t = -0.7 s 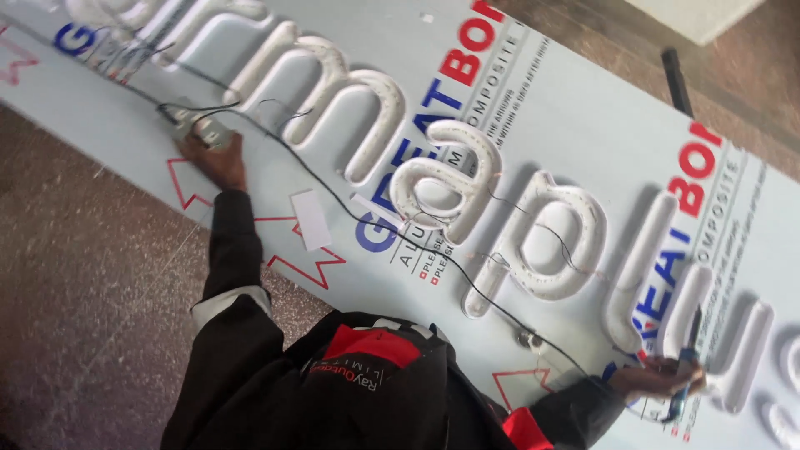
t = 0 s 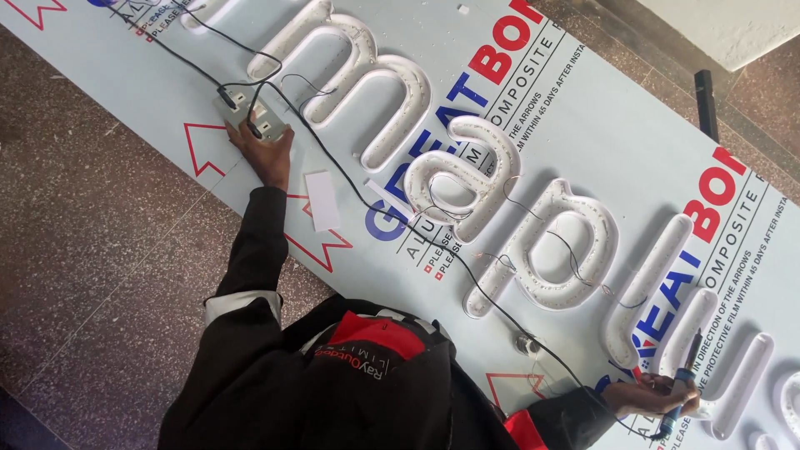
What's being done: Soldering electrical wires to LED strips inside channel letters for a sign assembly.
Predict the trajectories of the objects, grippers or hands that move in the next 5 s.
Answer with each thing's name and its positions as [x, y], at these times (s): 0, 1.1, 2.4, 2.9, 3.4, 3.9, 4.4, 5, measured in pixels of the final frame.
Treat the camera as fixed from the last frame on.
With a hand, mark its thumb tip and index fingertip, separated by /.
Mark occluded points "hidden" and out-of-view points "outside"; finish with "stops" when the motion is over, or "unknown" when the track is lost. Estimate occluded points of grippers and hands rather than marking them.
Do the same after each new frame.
blue soldering iron: [681, 381] [668, 385] [735, 368] [746, 367] [769, 379] [757, 381] [750, 383] [739, 376]
grey double power socket: [252, 117] [305, 166] [319, 176] stops
thin black electrical wire: [571, 260] [571, 260] [571, 260] [614, 288] [640, 326] [606, 348] [626, 347] [626, 347]
short piece of solder wire: hidden hidden hidden hidden [567, 399] [567, 399] [567, 399] [600, 350]
left hand: [289, 127]/[255, 110] [340, 181]/[311, 163] [557, 311]/[561, 303] [592, 286]/[597, 284] [602, 314]/[601, 317] [570, 326]/[571, 304] [534, 247]/[539, 246] [560, 398]/[557, 400]
right hand: [697, 393]/[689, 382] [668, 385]/[685, 395] [776, 390]/[746, 367] [777, 388]/[752, 367] [798, 401]/[773, 377] [793, 398]/[764, 379] [796, 396]/[755, 380] [787, 393]/[743, 370]

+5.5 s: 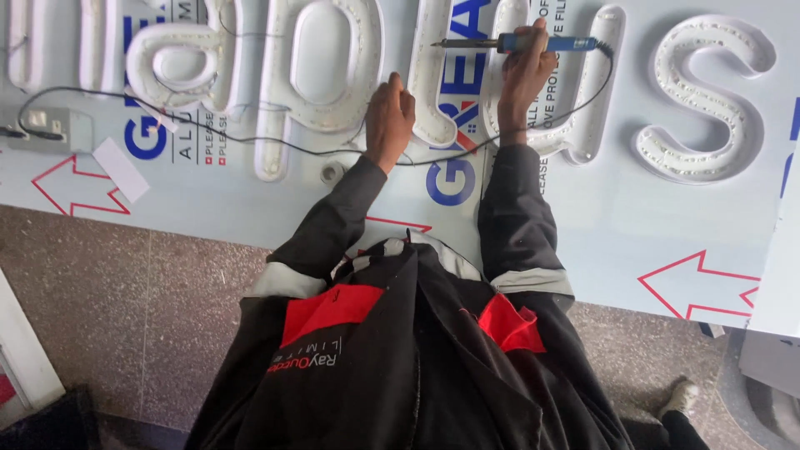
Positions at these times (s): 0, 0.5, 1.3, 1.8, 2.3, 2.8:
blue soldering iron: [515, 44] [504, 53] [498, 53] stops
left hand: [404, 93]/[400, 93] [415, 93]/[408, 96] [419, 95]/[413, 95] stops
right hand: [540, 28]/[512, 39] [519, 32]/[505, 53] [509, 34]/[499, 51] stops

